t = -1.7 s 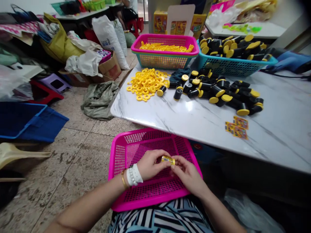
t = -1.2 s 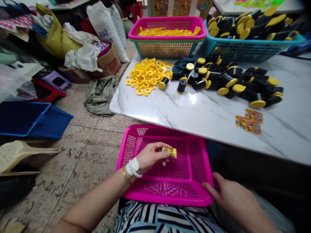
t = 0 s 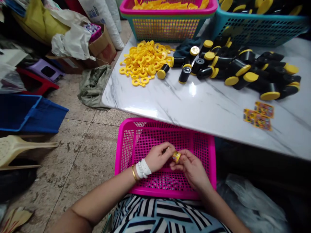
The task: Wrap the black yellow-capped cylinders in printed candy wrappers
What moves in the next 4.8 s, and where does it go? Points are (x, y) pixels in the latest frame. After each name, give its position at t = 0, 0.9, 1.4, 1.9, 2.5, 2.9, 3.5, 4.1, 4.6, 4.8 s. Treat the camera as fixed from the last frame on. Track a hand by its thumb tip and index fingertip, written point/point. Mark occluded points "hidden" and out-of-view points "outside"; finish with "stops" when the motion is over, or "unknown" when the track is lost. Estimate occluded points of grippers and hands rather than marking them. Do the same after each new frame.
printed candy wrapper: (262, 122) (262, 122) (262, 122) (262, 122) (262, 122) (264, 117) (192, 141) (182, 132) (175, 127) (170, 129)
left hand: (175, 149)/(174, 154) (175, 149)/(174, 158) (178, 150)/(174, 159) (178, 151)/(174, 157) (176, 155)/(169, 144) (187, 147)/(185, 141) (191, 132)/(191, 130) (174, 134)/(173, 134) (165, 132)/(164, 130) (163, 133)/(163, 135)
right hand: (180, 156)/(178, 155) (180, 163)/(178, 159) (178, 164)/(178, 161) (178, 166)/(176, 164) (228, 147)/(232, 139) (277, 117)/(272, 115) (197, 135)/(193, 128) (186, 133)/(185, 139) (179, 132)/(179, 133) (175, 132)/(175, 133)

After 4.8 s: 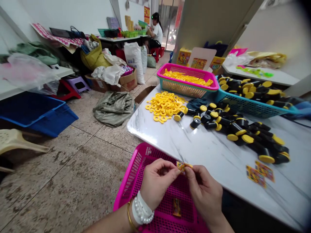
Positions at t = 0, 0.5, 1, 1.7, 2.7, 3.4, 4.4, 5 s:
printed candy wrapper: (184, 167) (165, 167) (163, 165) (177, 170) (174, 179) (179, 180) (180, 185) (180, 191)
black yellow-capped cylinder: (179, 116) (179, 116) (187, 135) (192, 175) (181, 181) (182, 182) (180, 189) (181, 195)
left hand: (179, 170)/(178, 172) (168, 163)/(165, 168) (164, 164)/(164, 165) (175, 167)/(173, 168) (183, 188)/(180, 179) (184, 186)/(185, 175) (183, 182)/(178, 188) (183, 184)/(179, 193)
right hand: (188, 172)/(187, 173) (177, 152)/(177, 150) (183, 136)/(183, 132) (191, 181)/(193, 172) (185, 193)/(184, 177) (185, 192)/(188, 182) (185, 196)/(183, 188) (186, 200)/(185, 196)

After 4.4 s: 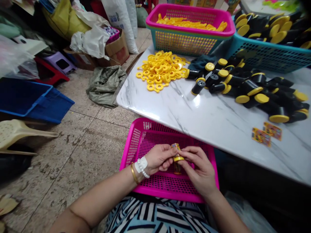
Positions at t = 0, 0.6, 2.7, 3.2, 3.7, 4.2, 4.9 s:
printed candy wrapper: (177, 152) (177, 157) (188, 170) stops
printed candy wrapper: (261, 137) (261, 137) hidden (267, 134) (193, 158) (174, 155) (173, 155)
black yellow-capped cylinder: (178, 155) (179, 160) (257, 116) (230, 116) stops
right hand: (182, 161)/(180, 154) (183, 164)/(182, 161) (260, 116)/(254, 104) (260, 131)/(257, 129) (194, 168)/(191, 161) (177, 153)/(177, 159) (173, 159)/(173, 160)

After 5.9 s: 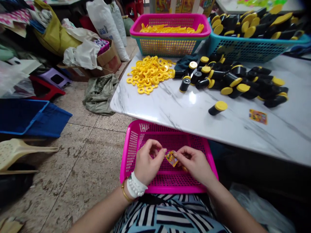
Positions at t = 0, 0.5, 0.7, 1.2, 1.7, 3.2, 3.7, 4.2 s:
printed candy wrapper: (172, 158) (175, 152) (170, 151) (169, 149) (172, 145) (172, 146) (172, 149) (174, 154)
black yellow-capped cylinder: (218, 108) (218, 108) (218, 108) (211, 115) (184, 145) (183, 148) (181, 152) (178, 158)
left hand: (166, 152)/(164, 150) (172, 154)/(171, 152) (171, 154)/(170, 154) (168, 146)/(168, 147) (170, 144)/(169, 144) (169, 144)/(168, 146) (170, 152)/(168, 151) (178, 158)/(173, 150)
right hand: (175, 152)/(177, 158) (178, 154)/(179, 154) (173, 156)/(173, 160) (211, 118)/(212, 107) (184, 148)/(186, 140) (179, 151)/(183, 144) (179, 160)/(183, 147) (180, 167)/(181, 151)

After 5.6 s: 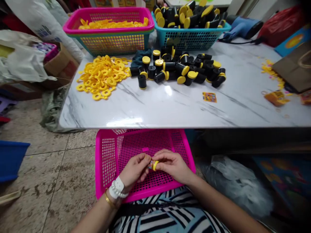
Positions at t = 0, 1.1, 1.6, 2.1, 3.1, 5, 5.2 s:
pink plastic basket: (145, 162) (145, 162) (145, 162) (145, 162) (145, 162) (122, 158) (133, 163)
printed candy wrapper: (151, 164) (145, 168) (141, 173) (152, 169) (148, 168) (134, 151) (134, 151)
black yellow-capped cylinder: (154, 166) (146, 170) (143, 175) (154, 170) (150, 170) (134, 151) (134, 151)
open brown cardboard box: hidden hidden (194, 136) (212, 145) (210, 146) stops
left hand: (150, 156)/(150, 162) (154, 163)/(152, 171) (146, 168)/(145, 175) (158, 160)/(157, 168) (152, 165)/(150, 168) (147, 185)/(152, 162) (156, 196)/(164, 184)
right hand: (155, 167)/(153, 160) (185, 124)/(178, 129) (214, 124)/(211, 125) (233, 154)/(233, 154) (196, 159)/(191, 169) (223, 77)/(223, 82) (215, 79)/(222, 83)

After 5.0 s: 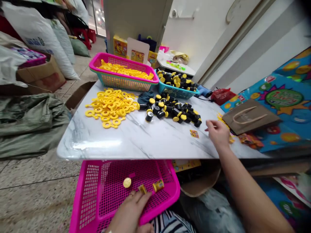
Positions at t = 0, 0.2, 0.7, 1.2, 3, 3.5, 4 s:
pink plastic basket: (125, 193) (138, 199) (154, 197) stops
printed candy wrapper: (127, 184) (127, 184) (127, 184) (130, 193) (141, 192) hidden hidden
black yellow-capped cylinder: (127, 183) (127, 183) (127, 183) (130, 193) (141, 192) hidden hidden
black yellow-capped cylinder: (198, 123) (197, 122) (211, 133) (159, 174) (195, 136) (180, 139) (177, 131)
black yellow-capped cylinder: (149, 116) (149, 116) (149, 116) (149, 116) (150, 126) stops
left hand: (149, 228)/(151, 196) outside/(165, 224) (155, 204)/(153, 195) (130, 199)/(131, 191) unknown
right hand: (205, 123)/(205, 125) (198, 121)/(202, 124) (205, 137)/(212, 131) (164, 179)/(159, 177) (155, 133)/(155, 121) (186, 139)/(182, 133) (196, 132)/(195, 129)

